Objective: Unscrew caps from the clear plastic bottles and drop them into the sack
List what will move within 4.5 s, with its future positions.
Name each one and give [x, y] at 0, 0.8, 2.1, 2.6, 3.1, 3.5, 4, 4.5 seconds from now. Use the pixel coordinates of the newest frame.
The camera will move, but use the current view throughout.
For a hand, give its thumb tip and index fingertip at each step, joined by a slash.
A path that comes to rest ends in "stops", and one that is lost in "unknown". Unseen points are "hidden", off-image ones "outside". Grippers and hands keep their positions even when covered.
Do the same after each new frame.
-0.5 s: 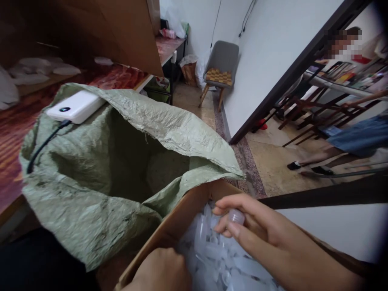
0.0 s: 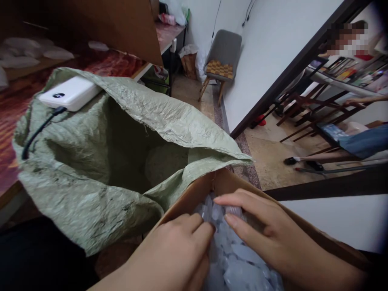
clear plastic bottle: hidden [210, 259] hidden hidden [164, 163] hidden hidden hidden
left hand: [200, 251]/[206, 249] [213, 219]/[213, 223] [207, 249]/[216, 236] unknown
right hand: [228, 218]/[215, 208] [233, 272]/[223, 267] unknown

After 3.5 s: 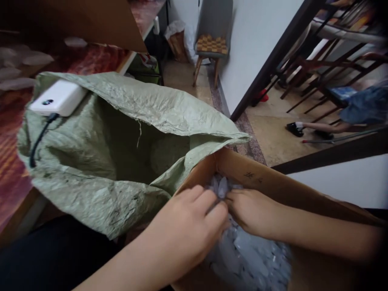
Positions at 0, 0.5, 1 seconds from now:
left hand: [215, 221]/[215, 214] [190, 228]/[193, 228] [212, 246]/[210, 236]
right hand: [232, 212]/[228, 213] [235, 244]/[220, 216] [230, 232]/[229, 222]

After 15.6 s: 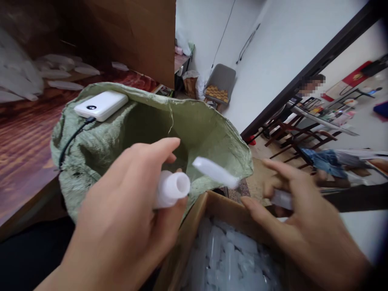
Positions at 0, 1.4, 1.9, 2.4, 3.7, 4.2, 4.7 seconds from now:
clear plastic bottle: [169, 189] [222, 256] [220, 270] [213, 267] [233, 256] [195, 163] hidden
clear plastic cap: [282, 199] hidden hidden [238, 271] [265, 265] [213, 159] hidden
left hand: [173, 187]/[180, 147] [238, 216]/[225, 260] [236, 217]/[220, 278] [230, 215]/[206, 267] unknown

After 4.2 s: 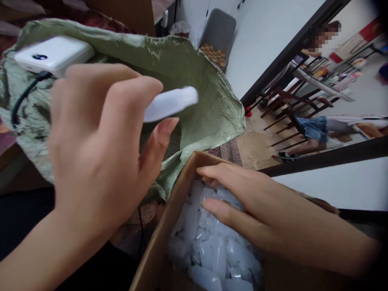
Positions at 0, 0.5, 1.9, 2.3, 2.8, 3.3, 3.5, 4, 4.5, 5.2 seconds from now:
handful of clear plastic caps: hidden hidden [224, 230] [230, 255] [216, 242] [217, 219] [240, 207] [252, 196] [260, 172] [244, 186]
handful of clear plastic bottles: hidden hidden hidden hidden hidden hidden [217, 277] [226, 260] [218, 206] [212, 194]
left hand: [163, 134]/[156, 93] [195, 214]/[194, 211] [197, 226]/[197, 215] [193, 256]/[188, 243] unknown
right hand: [206, 201]/[201, 185] [237, 223]/[240, 223] [231, 262]/[222, 240] outside/[224, 270] outside/[210, 259] [215, 247]/[198, 231] [225, 208]/[217, 210] [236, 188]/[219, 182] [245, 183]/[229, 161] [232, 193]/[223, 182]

